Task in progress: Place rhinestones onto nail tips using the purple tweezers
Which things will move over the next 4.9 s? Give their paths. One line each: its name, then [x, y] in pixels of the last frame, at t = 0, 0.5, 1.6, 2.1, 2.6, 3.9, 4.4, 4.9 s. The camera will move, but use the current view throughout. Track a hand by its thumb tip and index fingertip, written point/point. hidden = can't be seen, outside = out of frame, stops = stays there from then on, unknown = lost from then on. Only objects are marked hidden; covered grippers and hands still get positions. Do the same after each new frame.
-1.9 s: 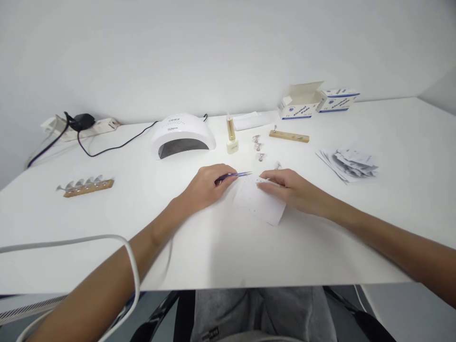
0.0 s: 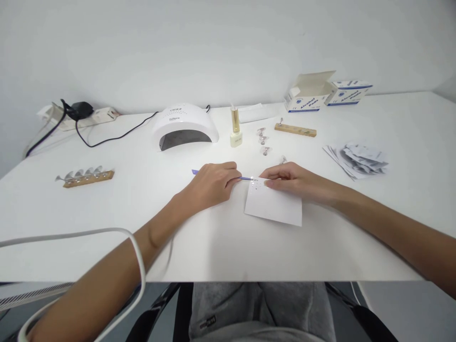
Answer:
white rhinestone sticker sheet: [274, 201] [273, 202] [272, 202] [272, 203] [264, 205] stops
nail tip on metal stand: [284, 160] [284, 160] [284, 160] [284, 160] hidden [267, 173] stops
left hand: [236, 176]/[236, 186] [238, 176]/[237, 186] [240, 176]/[239, 184] [240, 177]/[240, 184] [238, 170]/[239, 175] [241, 172]/[242, 173] [244, 176]/[244, 178] [245, 177]/[244, 179]
right hand: [264, 184]/[257, 189] [264, 184]/[255, 188] [262, 185]/[252, 186] [263, 184]/[253, 185] [274, 166]/[268, 166] [265, 177]/[266, 176] stops

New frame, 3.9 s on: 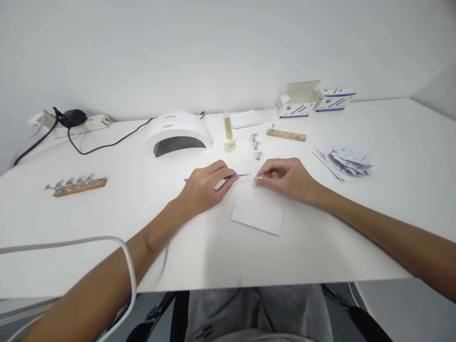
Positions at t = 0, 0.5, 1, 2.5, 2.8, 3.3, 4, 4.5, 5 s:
purple tweezers: [219, 178] [220, 180] [221, 181] [219, 163] [220, 166] [222, 171] [222, 170] [216, 165] [216, 165]
left hand: [234, 177]/[235, 178] [237, 181]/[237, 182] [238, 182]/[238, 183] [237, 160]/[229, 164] [239, 164]/[235, 168] [245, 171]/[243, 173] [244, 169]/[240, 171] [237, 164]/[233, 169] [236, 164]/[230, 168]

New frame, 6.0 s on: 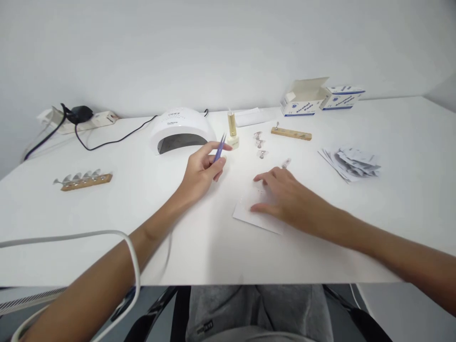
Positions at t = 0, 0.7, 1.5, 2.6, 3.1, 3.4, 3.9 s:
purple tweezers: [219, 150] [226, 185] stops
white rhinestone sticker sheet: [259, 208] [273, 203] [274, 203] stops
left hand: [228, 159]/[231, 149] [243, 186]/[242, 188] [241, 183]/[239, 188] [241, 183]/[238, 189] [241, 184]/[240, 190] [242, 184]/[241, 189] [243, 186]/[243, 188]
right hand: [256, 199]/[258, 180] [262, 185]/[260, 189] [262, 185]/[263, 190] stops

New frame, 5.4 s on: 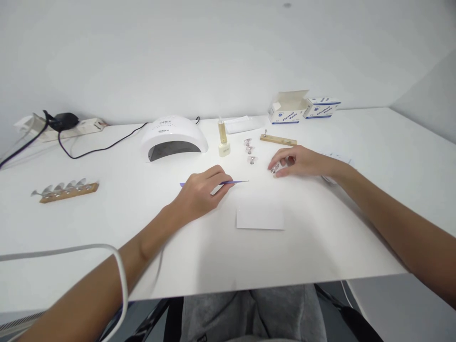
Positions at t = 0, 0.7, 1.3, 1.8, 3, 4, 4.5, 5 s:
purple tweezers: [215, 183] [215, 185] [215, 187] [214, 187] [216, 169] [222, 170] [217, 167] [221, 169]
nail tip on metal stand: [276, 168] [252, 186] [252, 186] [252, 186] [251, 187] [255, 181] stops
left hand: [231, 184]/[232, 184] [233, 185]/[233, 186] [235, 187]/[234, 189] [234, 186]/[233, 189] [225, 161]/[215, 164] [229, 166]/[225, 169] [224, 163]/[220, 165] [225, 165]/[222, 168]
right hand: [275, 176]/[272, 170] [251, 186]/[250, 187] [251, 187]/[249, 188] [251, 186]/[249, 189] [252, 187]/[251, 190] [253, 184]/[260, 185] [254, 183]/[258, 184] [252, 186]/[254, 187]

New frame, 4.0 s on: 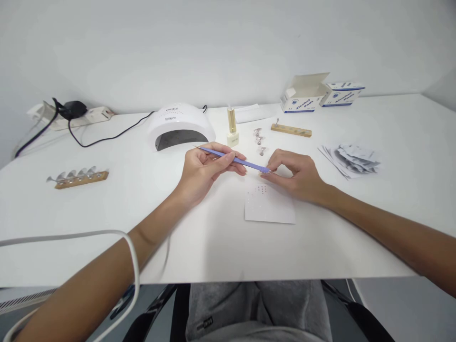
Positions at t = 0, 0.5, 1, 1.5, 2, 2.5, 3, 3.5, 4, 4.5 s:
purple tweezers: [232, 159] [226, 155] [230, 158] [223, 156] [223, 157] [224, 165] stops
nail tip on metal stand: [266, 172] [267, 171] [267, 172] [265, 174] [264, 172] [265, 163] [286, 136] [288, 109] [285, 123] [282, 125]
left hand: [240, 154]/[235, 158] [234, 151]/[230, 154] [235, 153]/[232, 156] [232, 152]/[227, 156] [230, 153]/[226, 156] [227, 158]/[226, 161] [226, 158]/[225, 162] [225, 159]/[223, 163] [226, 158]/[225, 162] [227, 157]/[227, 162]
right hand: [263, 175]/[270, 176] [265, 174]/[269, 175] [262, 177]/[264, 178] [263, 175]/[264, 177] [262, 176]/[261, 173] [265, 164]/[264, 164] [287, 137]/[288, 136] [286, 111]/[287, 111] [286, 123]/[289, 121] [281, 126]/[283, 123]

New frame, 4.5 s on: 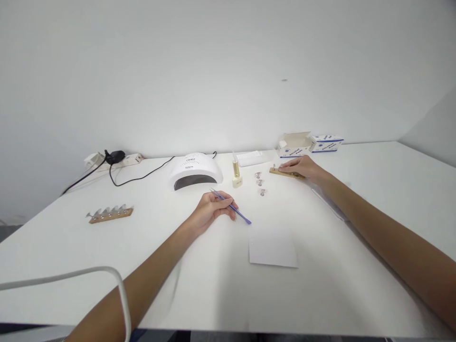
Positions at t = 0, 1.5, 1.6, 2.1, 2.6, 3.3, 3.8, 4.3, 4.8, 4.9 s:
right hand: [279, 170]/[281, 167] [279, 171]/[280, 168] [278, 171]/[279, 168] [277, 171]/[278, 168] [276, 170]/[278, 167] [277, 171]/[278, 168] [282, 176]/[279, 168] [282, 178]/[280, 172] [296, 168]/[292, 164] [294, 170]/[293, 170]

